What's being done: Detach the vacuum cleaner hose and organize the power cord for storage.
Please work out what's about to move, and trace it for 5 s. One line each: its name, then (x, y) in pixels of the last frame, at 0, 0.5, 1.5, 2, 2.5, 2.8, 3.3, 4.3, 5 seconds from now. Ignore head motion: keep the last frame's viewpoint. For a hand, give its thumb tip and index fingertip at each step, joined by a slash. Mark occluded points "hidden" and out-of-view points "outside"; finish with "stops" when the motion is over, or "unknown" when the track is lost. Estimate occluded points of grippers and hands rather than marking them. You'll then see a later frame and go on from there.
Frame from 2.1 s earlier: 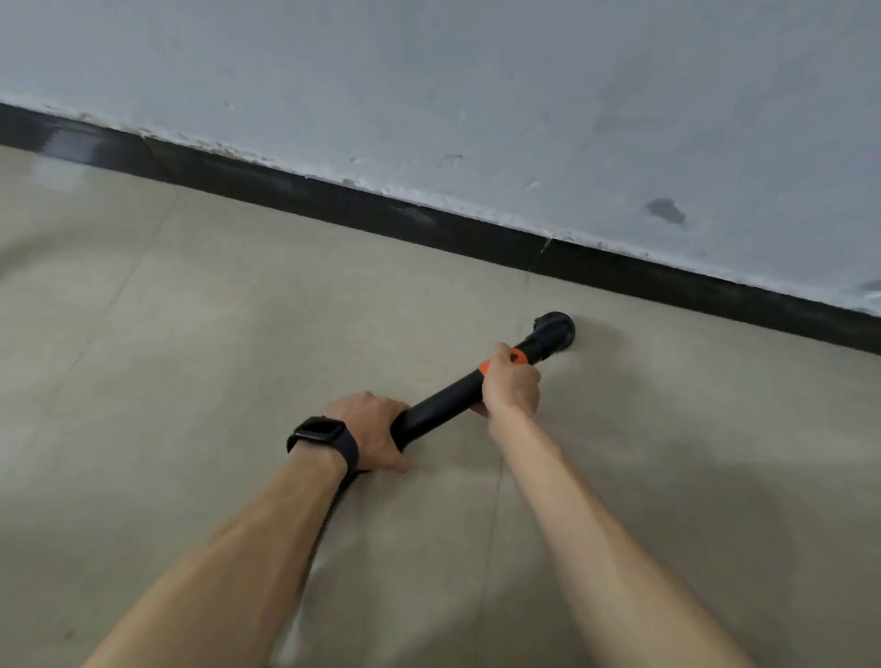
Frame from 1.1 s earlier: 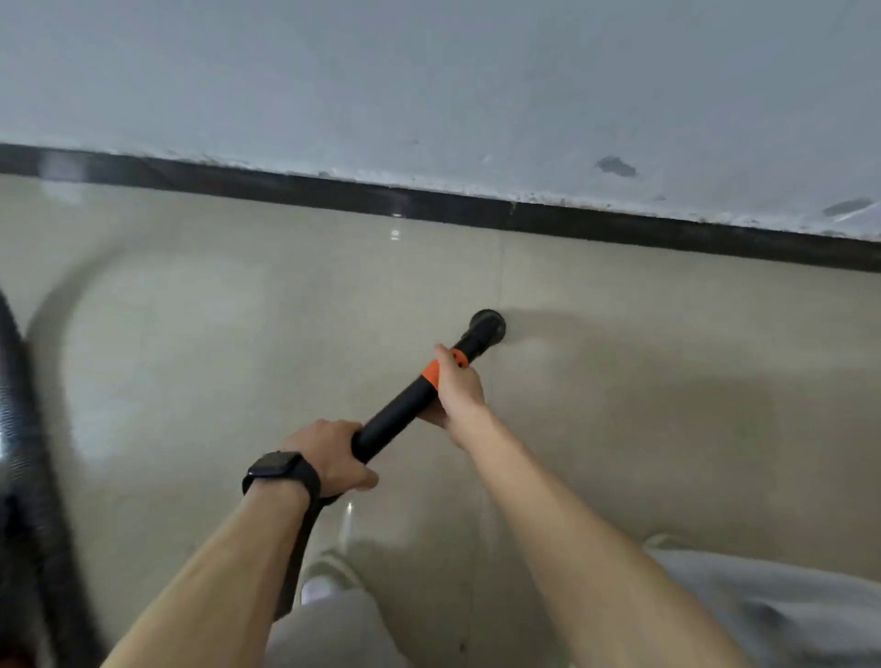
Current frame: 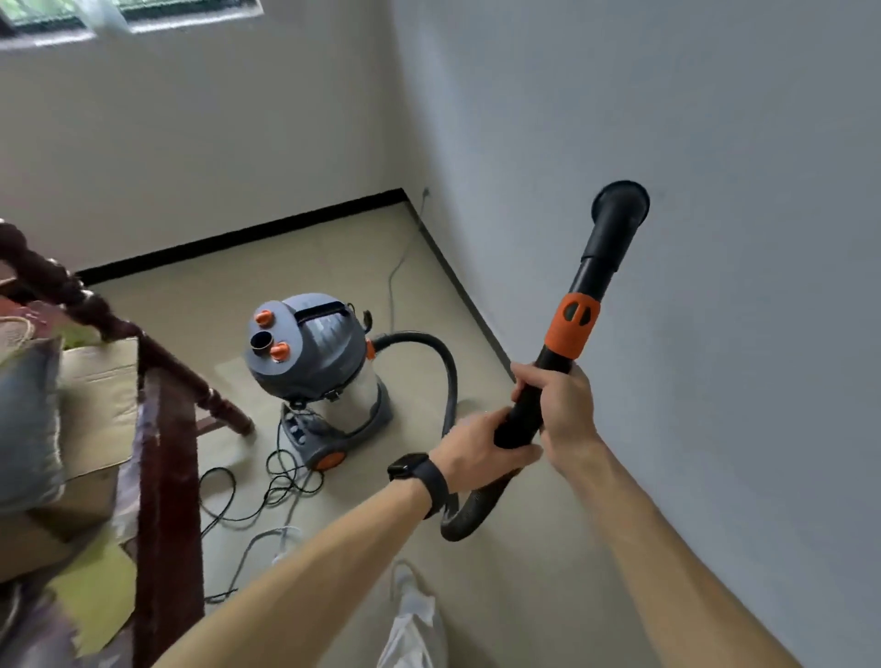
black vacuum hose with orange-collared nozzle handle: (551, 366) (359, 209) (303, 255) (308, 294) (312, 293) (314, 295) (319, 304) (309, 263) (227, 222)
grey canister vacuum cleaner with orange knobs: (317, 365) (317, 365) (317, 365) (311, 350) (298, 337) (293, 318) (300, 331) (310, 345) (310, 345)
left hand: (538, 451)/(527, 435) (391, 273)/(395, 272) (252, 301)/(247, 304) (261, 311)/(252, 313) (261, 312)/(251, 318) (273, 350)/(259, 359) (267, 347)/(276, 362) (320, 279)/(335, 296) (244, 218)/(253, 234)
right hand: (511, 373)/(524, 369) (345, 223)/(352, 220) (297, 261)/(306, 258) (301, 300)/(309, 295) (305, 299)/(313, 295) (307, 304)/(314, 298) (312, 311)/(319, 306) (280, 252)/(292, 259) (248, 219)/(225, 214)

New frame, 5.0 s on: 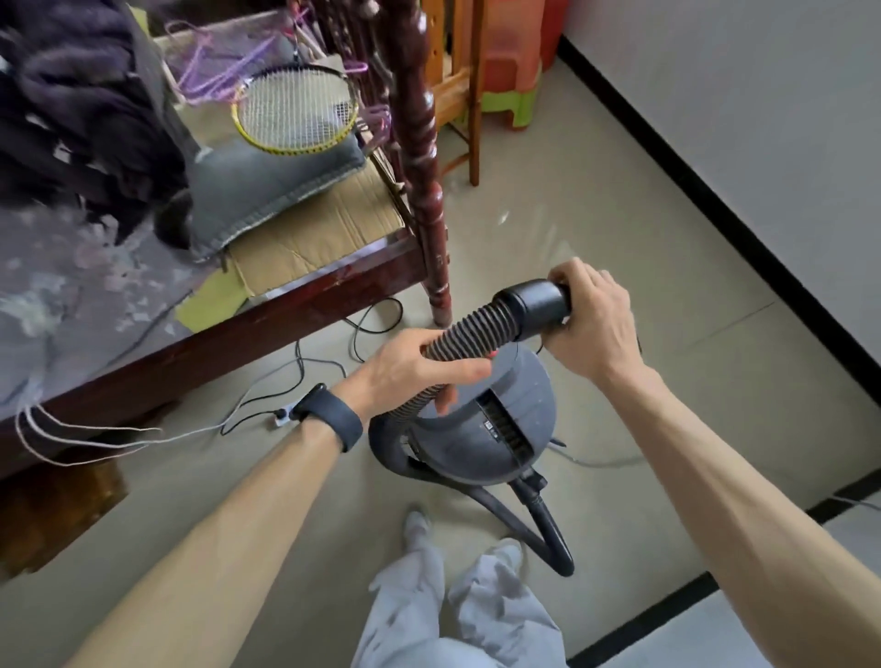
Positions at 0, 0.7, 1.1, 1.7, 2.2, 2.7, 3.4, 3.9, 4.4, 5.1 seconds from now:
black vacuum hose with orange-collared nozzle handle: (509, 314) (667, 296) (731, 300) (589, 252) (500, 237) (540, 230) (596, 429) (562, 433) (569, 453) (550, 459)
left hand: (488, 361)/(471, 379) (704, 343)/(684, 334) (847, 256)/(796, 253) (574, 296)/(577, 279) (444, 275)/(470, 266) (465, 265)/(472, 243) (575, 390)/(584, 380) (564, 388)/(570, 389) (568, 432)/(575, 422) (566, 467)/(575, 443)
right hand: (558, 329)/(554, 290) (620, 417)/(579, 416) (600, 461)/(607, 454) (600, 383)/(635, 366) (555, 283)/(610, 260) (615, 265)/(630, 252) (596, 503)/(606, 513) (541, 493)/(547, 487) (550, 482)/(561, 472) (513, 492)/(527, 497)

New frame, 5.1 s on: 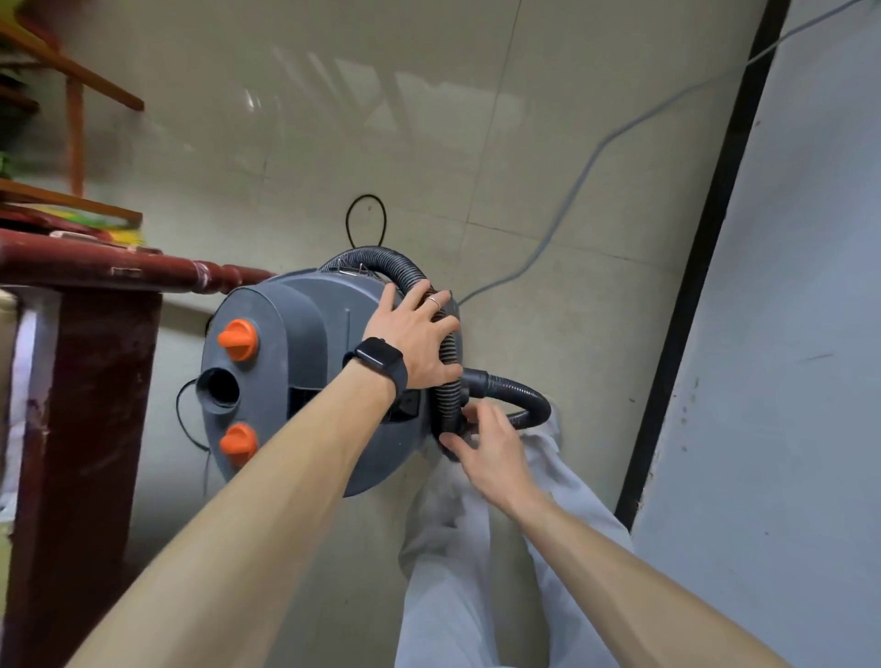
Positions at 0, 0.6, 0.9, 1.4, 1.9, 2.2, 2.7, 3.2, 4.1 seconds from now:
black vacuum hose with orange-collared nozzle handle: (446, 365) (448, 361) (448, 362) (464, 259) stops
black power cord with plug: (189, 413) (189, 413) (189, 413) (189, 413) (189, 413) (189, 413) (189, 413) (189, 413) (186, 521)
left hand: (464, 365)/(456, 319) (465, 363)/(453, 305) (444, 364)/(447, 320) (337, 430)/(325, 376) (192, 583)/(168, 555) (166, 645)/(156, 614) outside (227, 552)/(215, 539) (152, 567)/(170, 558)
right hand: (443, 438)/(462, 422) (439, 435)/(452, 387) (449, 425)/(456, 392) (384, 432)/(351, 372) (168, 538)/(121, 512) (128, 619)/(110, 589) (158, 643)/(161, 611) (246, 521)/(239, 501) (230, 588)/(209, 555)

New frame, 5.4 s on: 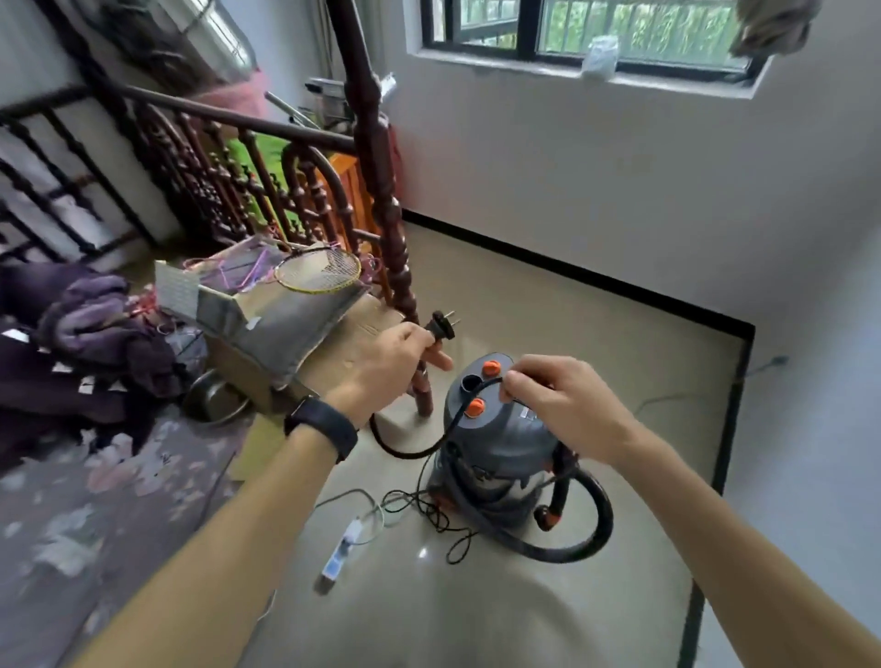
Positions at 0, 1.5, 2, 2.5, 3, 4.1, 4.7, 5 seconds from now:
black power cord with plug: (427, 413) (339, 414) (233, 422) (396, 448) (268, 409) (336, 381) (430, 392) (437, 367)
left hand: (424, 333)/(438, 350) (307, 386)/(314, 394) (174, 350)/(189, 357) (366, 415)/(371, 435) (228, 346)/(222, 360) (281, 325)/(281, 344) (427, 333)/(420, 364) (453, 332)/(448, 333)
right hand: (508, 377)/(504, 404) (394, 474)/(406, 497) (505, 541)/(513, 565) (371, 471)/(387, 486) (487, 536)/(491, 570) (419, 499)/(425, 519) (448, 297)/(438, 308) (447, 283)/(442, 298)

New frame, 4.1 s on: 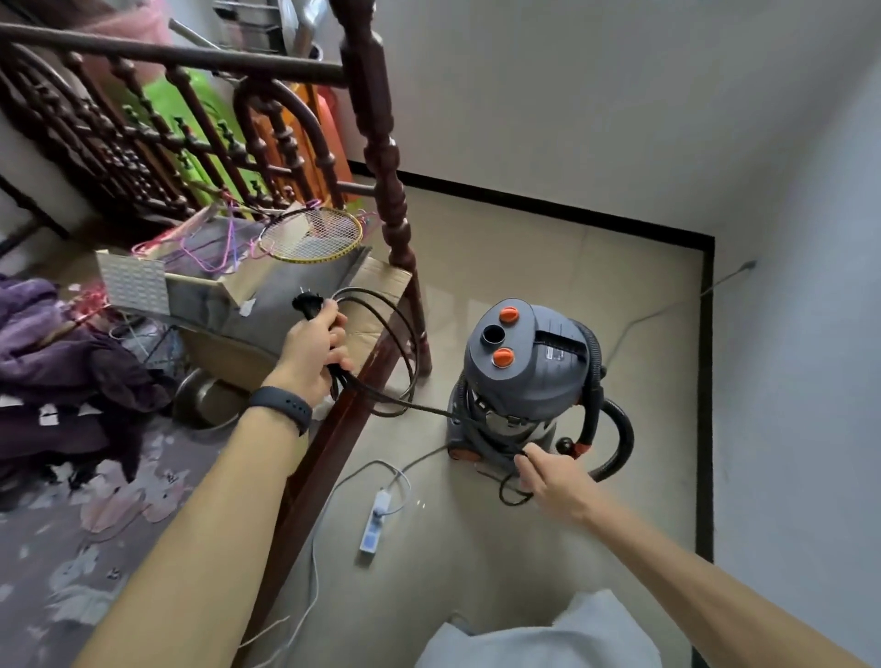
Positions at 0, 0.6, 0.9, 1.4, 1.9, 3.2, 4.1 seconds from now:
black power cord with plug: (369, 355) (481, 315) (487, 276) (414, 282) (341, 317) (322, 225) (560, 244)
left hand: (331, 300)/(340, 322) (496, 283)/(484, 320) (506, 279)/(500, 282) (429, 247)/(430, 252) (335, 275)/(340, 280) (329, 202)/(332, 216) (593, 266)/(592, 244)
right hand: (517, 459)/(529, 478) (500, 240)/(492, 255) (488, 226)/(485, 244) (444, 332)/(452, 314) (368, 374)/(375, 362) (497, 155)/(500, 180) (572, 221)/(563, 218)

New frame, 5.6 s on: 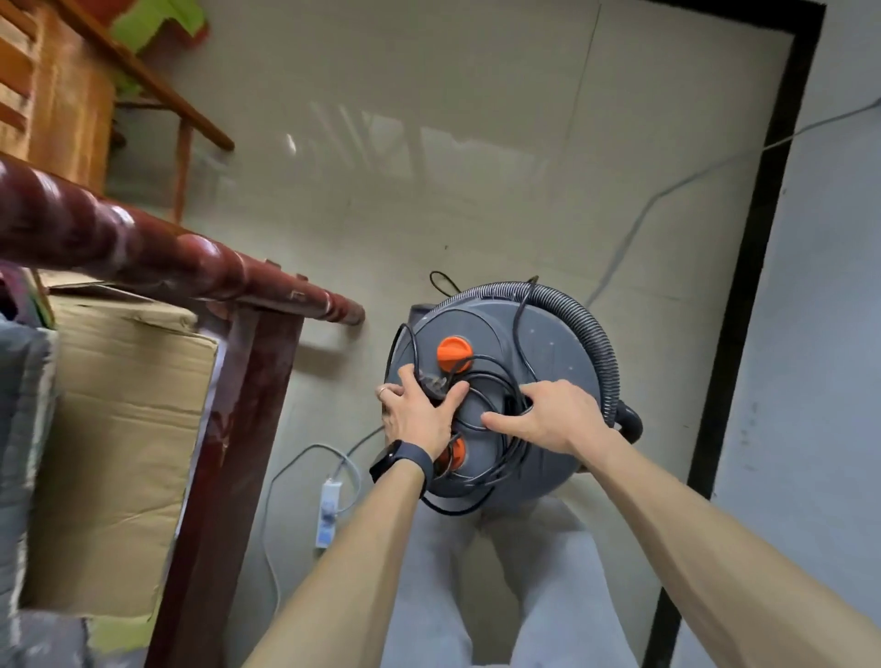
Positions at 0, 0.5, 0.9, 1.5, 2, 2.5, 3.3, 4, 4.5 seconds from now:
black vacuum hose with orange-collared nozzle handle: (603, 365) (596, 346) (658, 260) (584, 255) (534, 178) (511, 23) outside outside outside
grey canister vacuum cleaner with orange knobs: (496, 399) (500, 379) (542, 268) (502, 134) (449, 26) outside outside outside outside
black power cord with plug: (468, 420) (460, 404) (494, 253) (469, 132) (412, 38) outside outside outside outside
left hand: (463, 381)/(416, 373) (442, 365)/(409, 361) (478, 210)/(446, 210) (478, 150)/(419, 85) (428, 79)/(398, 1) (357, 4)/outside outside outside outside
right hand: (479, 418)/(522, 415) (472, 396)/(519, 404) (514, 231)/(555, 258) (493, 96)/(511, 154) outside/(468, 44) outside outside outside outside

